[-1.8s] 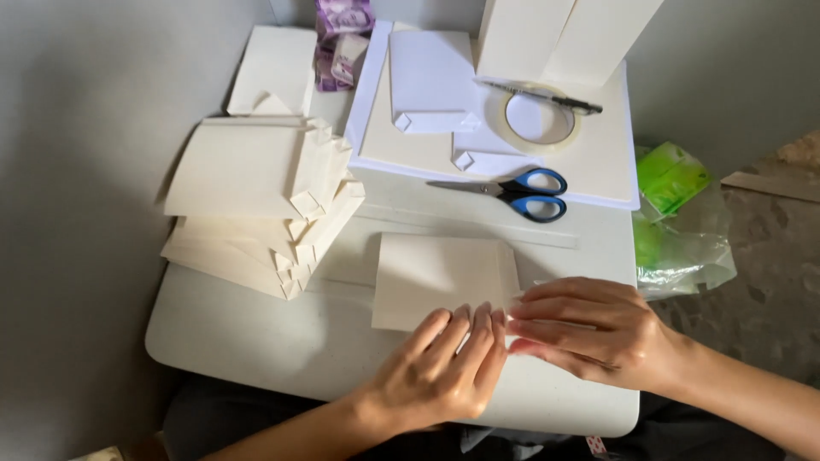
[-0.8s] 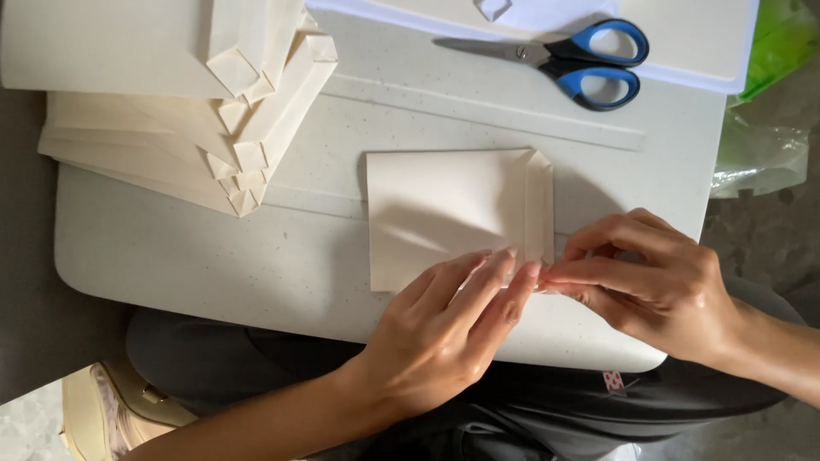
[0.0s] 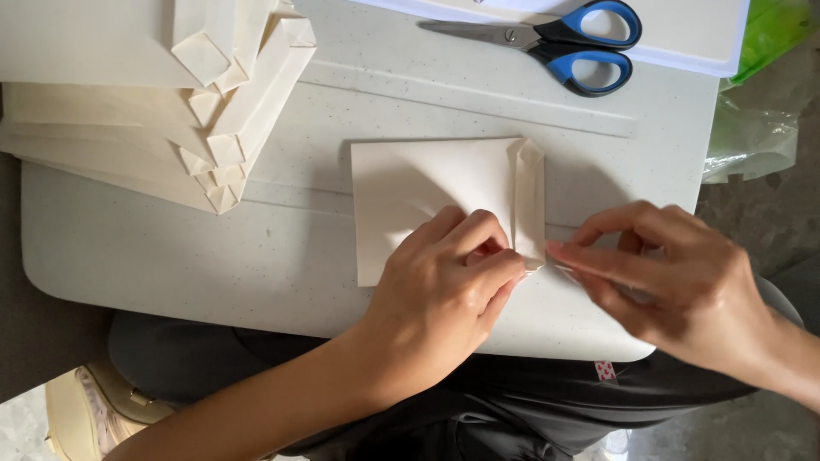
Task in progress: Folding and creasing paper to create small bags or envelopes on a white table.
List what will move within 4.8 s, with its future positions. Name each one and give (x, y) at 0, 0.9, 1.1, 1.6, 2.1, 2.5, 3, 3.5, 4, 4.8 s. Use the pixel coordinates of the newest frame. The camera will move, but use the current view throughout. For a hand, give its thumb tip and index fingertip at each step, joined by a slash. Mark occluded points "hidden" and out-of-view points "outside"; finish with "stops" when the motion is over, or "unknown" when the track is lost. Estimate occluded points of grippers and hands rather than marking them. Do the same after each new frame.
cream folded paper bag: (447, 209) (445, 207) (446, 206) (446, 206) (444, 205) (448, 210) (451, 198) (446, 201) (432, 200) (423, 210)
left hand: (516, 263)/(518, 269) (517, 255)/(512, 223) (514, 250)/(505, 244) (517, 263)/(498, 256) (492, 249)/(481, 263) (530, 328)/(528, 254) (538, 365)/(510, 256) (510, 368)/(475, 257) (491, 359)/(430, 258) (422, 322)/(404, 271)
right hand: (585, 274)/(562, 251) (616, 289)/(559, 263) (599, 291)/(555, 258) (596, 298)/(545, 267) (576, 296)/(530, 255) (580, 303)/(532, 269) (580, 300)/(530, 262) (561, 296)/(530, 269) (507, 324)/(483, 267) (498, 293)/(481, 259)

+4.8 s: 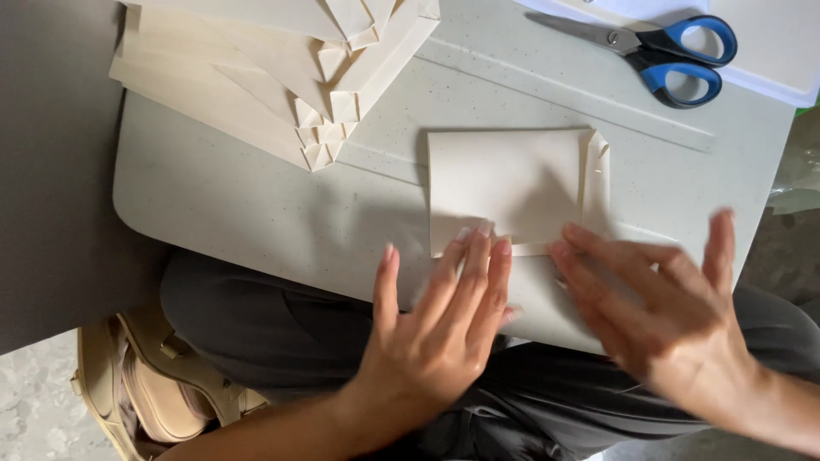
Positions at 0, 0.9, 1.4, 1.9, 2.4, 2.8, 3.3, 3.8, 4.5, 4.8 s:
cream folded paper bag: (518, 192) (692, 316) (757, 263) (665, 153) (638, 212) (664, 262) (671, 270) (645, 254) (643, 268) (636, 251)
left hand: (516, 296)/(506, 245) (674, 304)/(623, 308) (648, 283)/(608, 289) (627, 330)/(617, 317) (701, 375)/(730, 252) (677, 190)/(652, 210) (607, 219)/(623, 220) (625, 211)/(615, 213) (612, 217)/(573, 239) (604, 208)/(589, 218)
right hand: (571, 283)/(562, 247) (758, 312)/(716, 286) (808, 268)/(801, 234) (772, 199)/(773, 120) (701, 214)/(652, 242) (676, 221)/(678, 213) (662, 219)/(651, 201) (684, 214)/(662, 198) (751, 184)/(717, 207) (780, 170)/(711, 144)

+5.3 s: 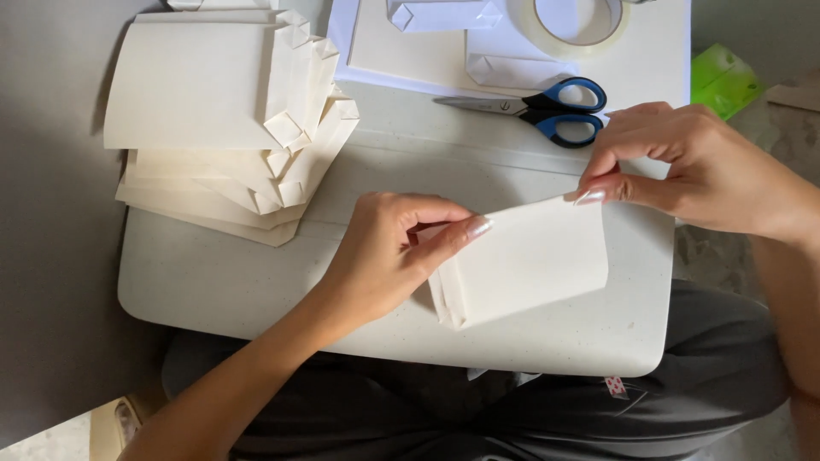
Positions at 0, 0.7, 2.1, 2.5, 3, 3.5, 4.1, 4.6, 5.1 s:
cream folded paper bag: (519, 260) (462, 216) (456, 197) (453, 198) (453, 193) (458, 196) (458, 194) (466, 198) (469, 192)
left hand: (478, 225)/(476, 243) (412, 210)/(419, 184) (429, 327)/(434, 279) (428, 310)/(428, 284) (436, 337)/(437, 275) (424, 311)/(438, 276) (412, 313)/(442, 274) (456, 333)/(453, 269) (450, 324)/(453, 263)
right hand: (586, 190)/(585, 198) (485, 237)/(469, 255) (476, 258)/(452, 272) (457, 271)/(456, 274) (459, 267)/(471, 275) (478, 263)/(508, 252) (479, 246)/(513, 240) (485, 246)/(534, 231) (486, 350)/(457, 250)

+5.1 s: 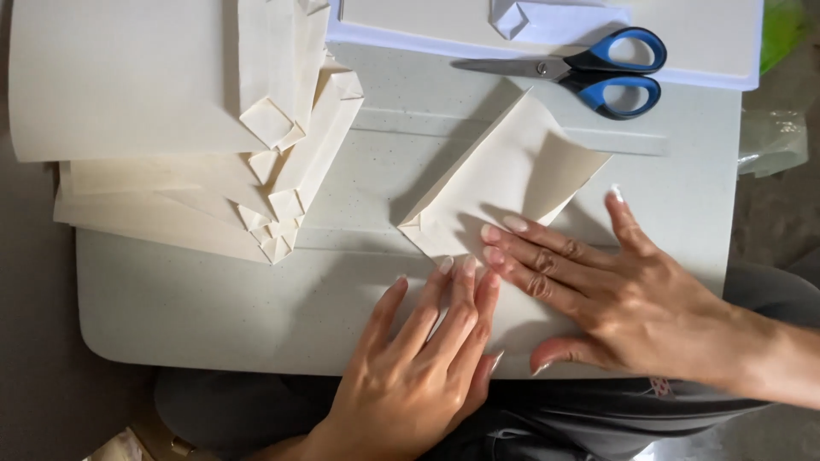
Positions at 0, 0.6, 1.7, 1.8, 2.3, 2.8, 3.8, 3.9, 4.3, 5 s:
cream folded paper bag: (506, 186) (504, 187) (516, 319) (606, 343) (559, 309) (581, 308) (555, 362) (555, 361) (558, 369) (625, 346)
left hand: (493, 350)/(492, 277) (492, 347)/(498, 279) (510, 371)/(521, 370) (523, 382)/(543, 370) (523, 284)/(530, 271) (504, 268)/(528, 241) (546, 352)/(561, 342) (541, 348)/(582, 319) (547, 343)/(580, 331) (568, 366)/(596, 336)
right hand: (527, 367)/(494, 259) (562, 346)/(549, 221) (603, 326)/(602, 308) (688, 311)/(677, 273) (595, 255)/(580, 223) (598, 249)/(588, 220) (611, 317)/(585, 304) (643, 312)/(585, 307) (591, 295)/(564, 301) (696, 332)/(648, 304)

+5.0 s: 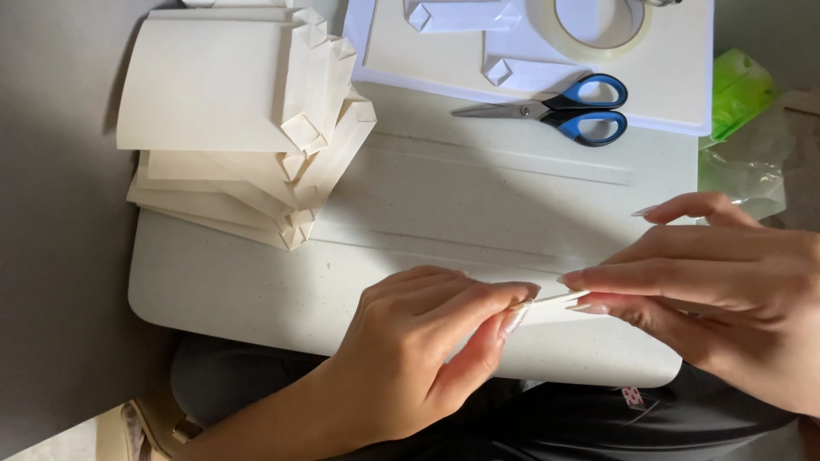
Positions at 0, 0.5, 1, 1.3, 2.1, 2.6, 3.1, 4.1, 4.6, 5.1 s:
cream folded paper bag: (551, 310) (584, 330) (526, 300) (592, 334) (496, 262) (536, 228) (528, 220) (491, 232) (474, 234) (538, 253)
left hand: (501, 318)/(524, 297) (542, 292)/(539, 297) (482, 268)/(468, 284) (539, 281)/(516, 298) (432, 227)/(437, 235) (450, 209)/(437, 177) (484, 280)/(448, 191) (444, 287)/(445, 290) (454, 286)/(455, 257) (510, 264)/(526, 236)
right hand: (612, 307)/(574, 282) (579, 316)/(565, 305) (607, 290)/(594, 277) (566, 308)/(549, 311) (589, 239)/(572, 222) (604, 278)/(581, 270) (563, 231)/(549, 238) (514, 285)/(505, 276) (513, 264)/(500, 260) (572, 256)/(558, 233)

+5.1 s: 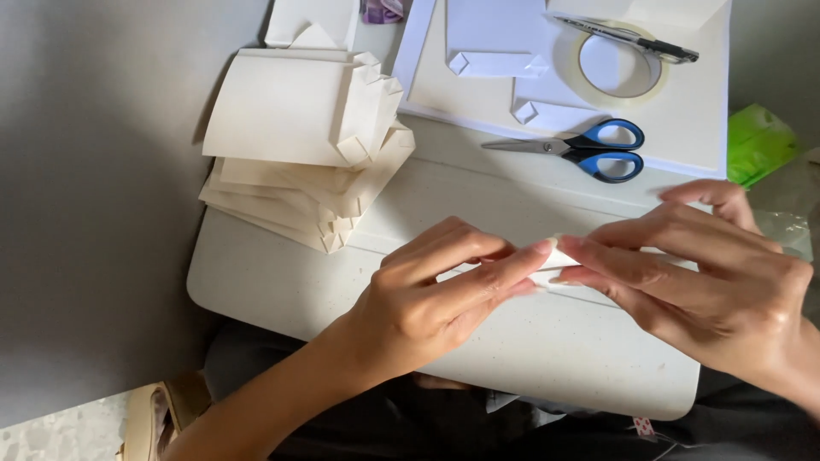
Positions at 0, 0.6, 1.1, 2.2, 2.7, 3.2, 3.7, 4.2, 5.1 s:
cream folded paper bag: (553, 262) (565, 269) (558, 306) (569, 296) (559, 252) (552, 257) (577, 281) (566, 224) (595, 205)
left hand: (529, 271)/(543, 242) (533, 251)/(543, 258) (529, 267)/(522, 282) (536, 256)/(518, 276) (539, 303)/(529, 313) (498, 295)/(500, 279) (547, 241)/(558, 240) (517, 197)/(516, 192) (479, 212)/(498, 200)
right hand: (584, 270)/(572, 248) (598, 270)/(576, 248) (564, 278)/(582, 266) (615, 287)/(593, 258) (779, 208)/(675, 211) (690, 298)/(639, 247) (626, 215)/(629, 160) (618, 219)/(651, 187) (664, 253)/(675, 246)

